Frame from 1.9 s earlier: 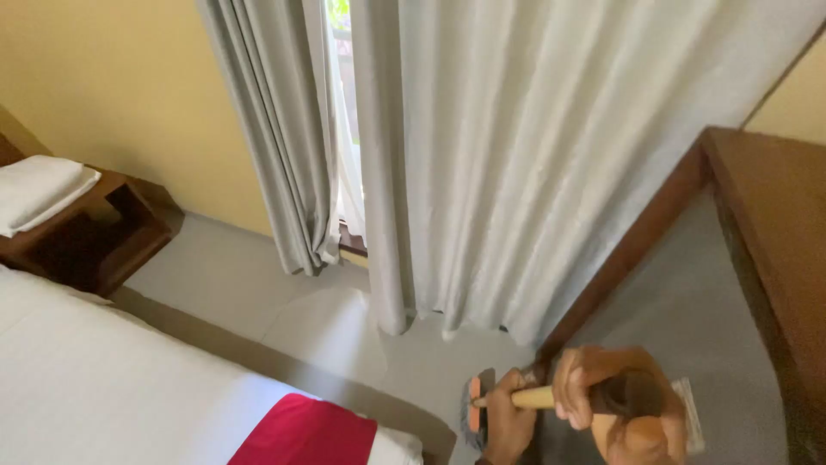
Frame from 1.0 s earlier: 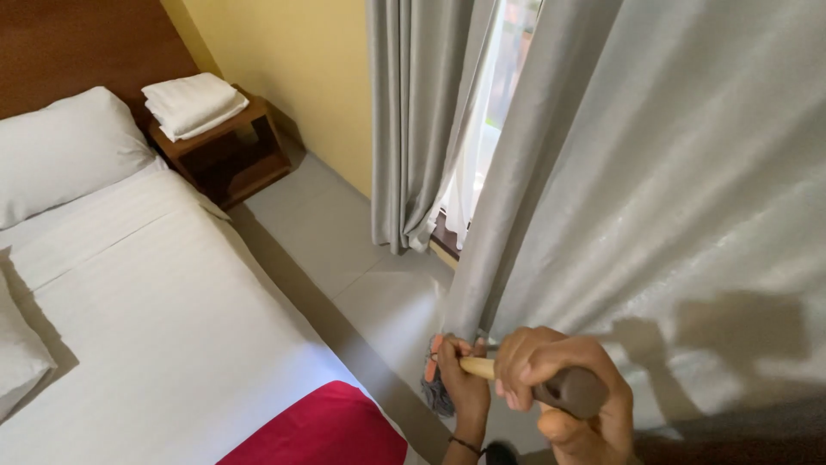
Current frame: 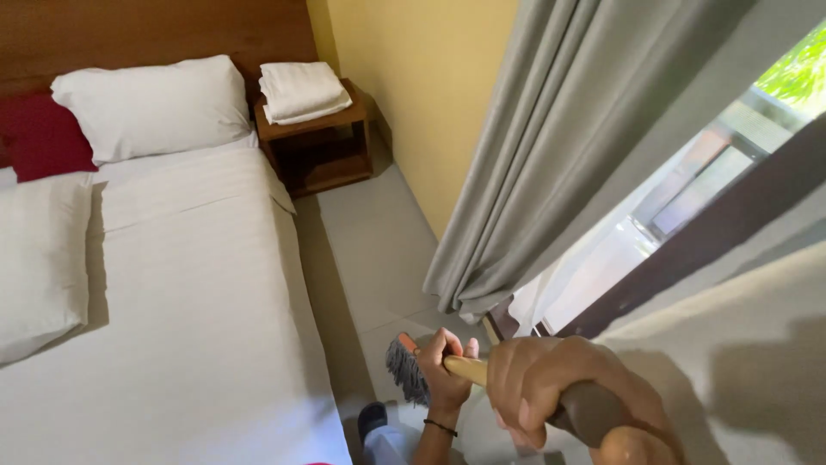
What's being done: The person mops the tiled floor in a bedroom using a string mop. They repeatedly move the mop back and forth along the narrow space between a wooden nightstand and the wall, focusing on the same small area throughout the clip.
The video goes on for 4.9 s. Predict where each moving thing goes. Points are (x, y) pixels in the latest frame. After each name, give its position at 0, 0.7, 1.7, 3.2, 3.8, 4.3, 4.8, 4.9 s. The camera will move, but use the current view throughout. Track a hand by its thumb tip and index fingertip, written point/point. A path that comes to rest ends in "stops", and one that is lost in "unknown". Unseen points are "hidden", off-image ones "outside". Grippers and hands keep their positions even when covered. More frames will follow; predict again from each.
string mop with wooden handle: (450, 364) (381, 185) (400, 143) (388, 107) (384, 97) (387, 98) (381, 94) (382, 87)
left hand: (475, 343)/(459, 359) (430, 221)/(416, 224) (429, 172)/(423, 178) (419, 138)/(415, 144) (410, 129)/(406, 129) (414, 126)/(406, 123) (405, 128)/(402, 117) (413, 115)/(406, 109)
right hand: (602, 429)/(526, 420) (420, 138)/(392, 97) (413, 159)/(421, 165) (407, 107)/(411, 114) (402, 102)/(401, 103) (413, 118)/(408, 121) (396, 95)/(392, 99) (398, 79)/(398, 89)

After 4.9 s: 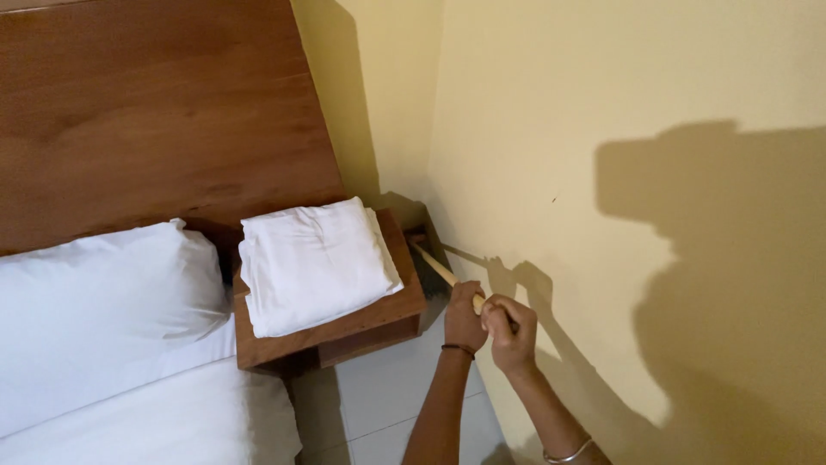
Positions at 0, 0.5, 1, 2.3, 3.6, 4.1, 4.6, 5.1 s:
string mop with wooden handle: (447, 275) (476, 327) (471, 374) (470, 375) (456, 337) (491, 390) (449, 315) (452, 284)
left hand: (493, 307)/(482, 297) (536, 355)/(522, 364) (521, 419)/(506, 427) (496, 399)/(481, 407) (493, 363)/(482, 367) (540, 397)/(525, 413) (502, 305)/(494, 318) (503, 294)/(492, 310)
right hand: (489, 306)/(489, 329) (552, 379)/(543, 402) outside/(509, 455) outside (494, 387)/(495, 417) (544, 436)/(544, 460) (494, 302)/(489, 313) (498, 301)/(508, 322)

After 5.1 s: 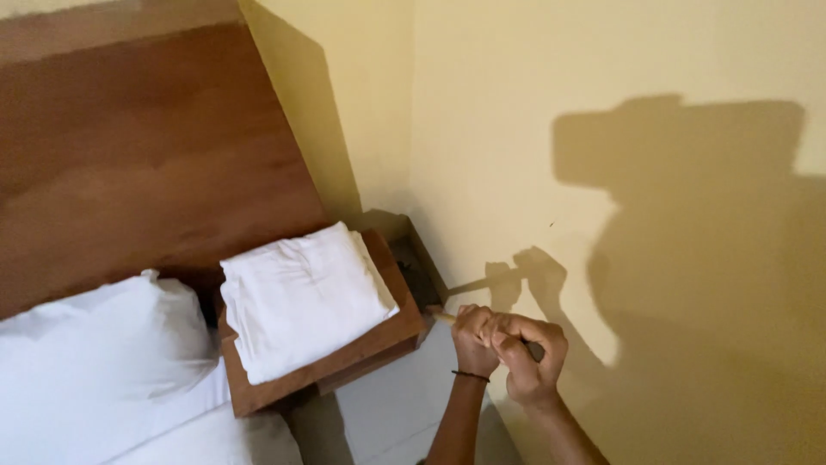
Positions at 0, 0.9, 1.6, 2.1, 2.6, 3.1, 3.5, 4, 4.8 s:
string mop with wooden handle: (449, 319) outside (534, 447) (454, 376) (457, 358) (494, 421) (459, 368) (500, 453) (488, 456)
left hand: (500, 318)/(491, 335) outside (606, 430)/(595, 458) (497, 377)/(489, 403) (507, 368)/(502, 385) (551, 427)/(547, 449) (507, 379)/(502, 391) (552, 440)/(549, 463) (543, 452)/(532, 464)
right hand: (500, 341)/(513, 361) outside outside outside outside outside outside outside outside

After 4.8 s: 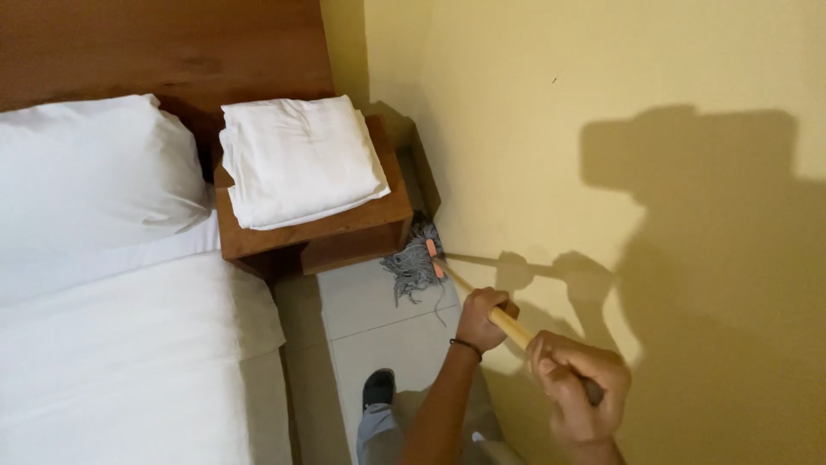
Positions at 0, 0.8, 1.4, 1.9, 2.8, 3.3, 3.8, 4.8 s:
string mop with wooden handle: (466, 287) (358, 348) (468, 335) (437, 360) (466, 371) (470, 283) (455, 206) (431, 173)
left hand: (512, 310)/(500, 319) (420, 341)/(417, 350) (514, 339)/(505, 353) (498, 359)/(489, 369) (521, 366)/(516, 380) (510, 311)/(500, 320) (498, 254)/(486, 259) (467, 210)/(457, 209)
right hand: (545, 373)/(552, 392) (503, 392)/(519, 414) (555, 437)/(560, 452) (585, 462)/outside (626, 450)/(632, 455) (533, 373)/(567, 395) (521, 254)/(539, 280) (469, 218)/(479, 236)

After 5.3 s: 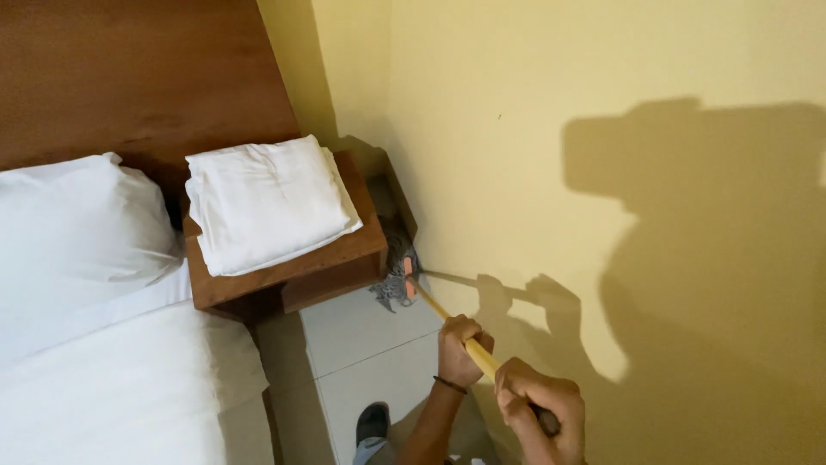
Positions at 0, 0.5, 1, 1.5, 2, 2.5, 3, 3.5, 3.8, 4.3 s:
string mop with wooden handle: (440, 311) (425, 265) (400, 219) (437, 303) (444, 329) (414, 237) (411, 220) (451, 309) (440, 275) (418, 241)
left hand: (488, 335)/(477, 346) (469, 295)/(458, 307) (439, 260)/(432, 267) (483, 324)/(477, 337) (481, 345)/(472, 360) (451, 269)/(443, 279) (454, 248)/(447, 255) (502, 317)/(497, 331) (488, 291)/(483, 303) (461, 271)/(455, 279)
right hand: (507, 401)/(516, 419) (471, 353)/(504, 373) (435, 291)/(445, 301) (505, 392)/(519, 410) (486, 443)/(523, 459) (441, 316)/(468, 326) (458, 258)/(457, 277) (546, 344)/(566, 382) (516, 340)/(542, 357) (468, 307)/(469, 322)

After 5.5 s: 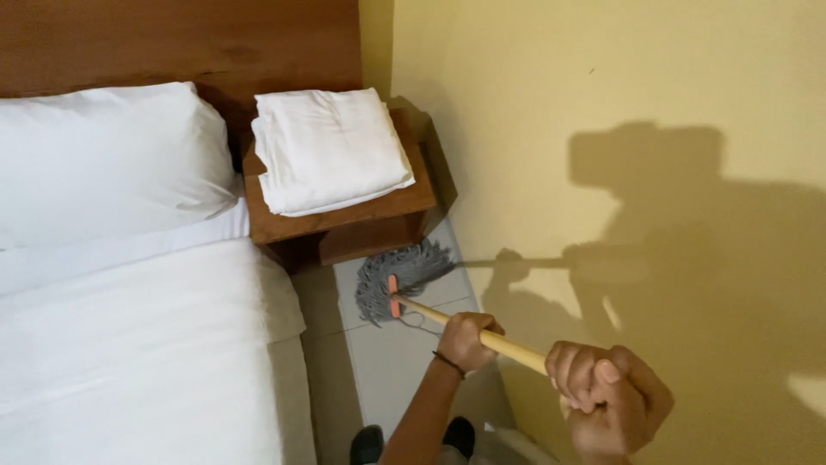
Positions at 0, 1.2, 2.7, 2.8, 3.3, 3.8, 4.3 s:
string mop with wooden handle: (440, 318) (508, 328) (368, 377) (384, 375) (508, 329) (498, 265) (470, 183)
left hand: (497, 339)/(494, 339) (563, 347)/(555, 355) (428, 377)/(425, 384) (446, 378)/(440, 387) (545, 351)/(537, 361) (521, 298)/(513, 304) (499, 226)/(489, 233)
right hand: (606, 368)/(604, 408) (639, 397)/(648, 420) (472, 464)/outside outside (581, 431)/(606, 443) (552, 347)/(573, 366) (516, 218)/(550, 226)

